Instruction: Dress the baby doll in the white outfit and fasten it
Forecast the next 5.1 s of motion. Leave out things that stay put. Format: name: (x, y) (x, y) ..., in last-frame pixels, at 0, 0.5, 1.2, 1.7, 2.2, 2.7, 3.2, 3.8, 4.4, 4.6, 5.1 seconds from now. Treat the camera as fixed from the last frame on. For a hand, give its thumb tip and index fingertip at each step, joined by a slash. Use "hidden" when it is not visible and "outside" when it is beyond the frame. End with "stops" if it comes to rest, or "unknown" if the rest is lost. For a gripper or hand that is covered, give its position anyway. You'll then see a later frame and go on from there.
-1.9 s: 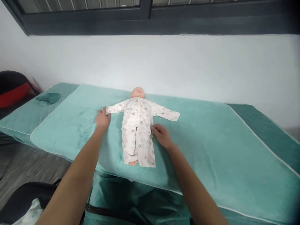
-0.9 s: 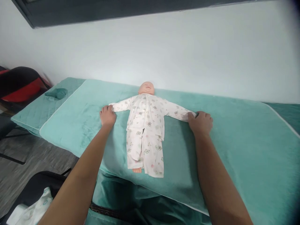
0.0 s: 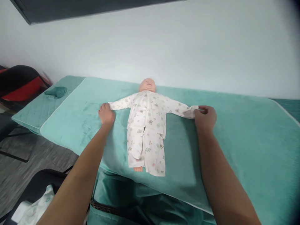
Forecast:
left hand: (108, 110)/(110, 105) (114, 109)/(113, 102) (110, 109)/(110, 103) (107, 108)/(106, 103) (109, 110)/(111, 102) (108, 109)/(111, 104) (104, 111)/(104, 103) (124, 141)/(128, 127) (132, 157)/(135, 149) (140, 170)/(141, 160) (126, 162)/(131, 166)
right hand: (196, 111)/(199, 108) (190, 111)/(194, 109) (200, 106)/(201, 104) (172, 109)/(174, 100) (171, 109)/(173, 101) (172, 109)/(173, 101) (173, 120)/(173, 114) (154, 179)/(158, 187) (164, 144)/(164, 138) (165, 146)/(164, 141) (166, 147)/(162, 144)

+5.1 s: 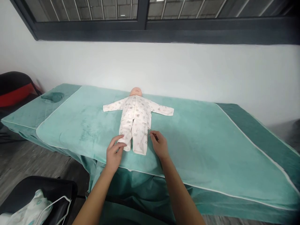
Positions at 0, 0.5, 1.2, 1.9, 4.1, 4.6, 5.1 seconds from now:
white baby garment with teal prints: (30, 211) (30, 211) (30, 211) hidden hidden hidden (115, 173)
left hand: (123, 145)/(127, 147) (122, 153)/(127, 159) (120, 154)/(124, 155) (130, 112)/(128, 108) unknown

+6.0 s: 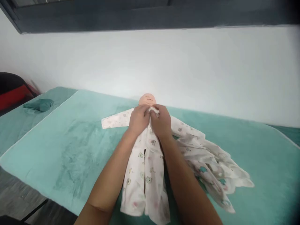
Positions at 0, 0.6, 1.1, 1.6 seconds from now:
left hand: (147, 113)/(151, 109) (146, 113)/(153, 107) (146, 113)/(150, 109) (146, 120)/(151, 116)
right hand: (154, 112)/(153, 108) (153, 112)/(149, 106) (154, 113)/(152, 111) (156, 109)/(155, 115)

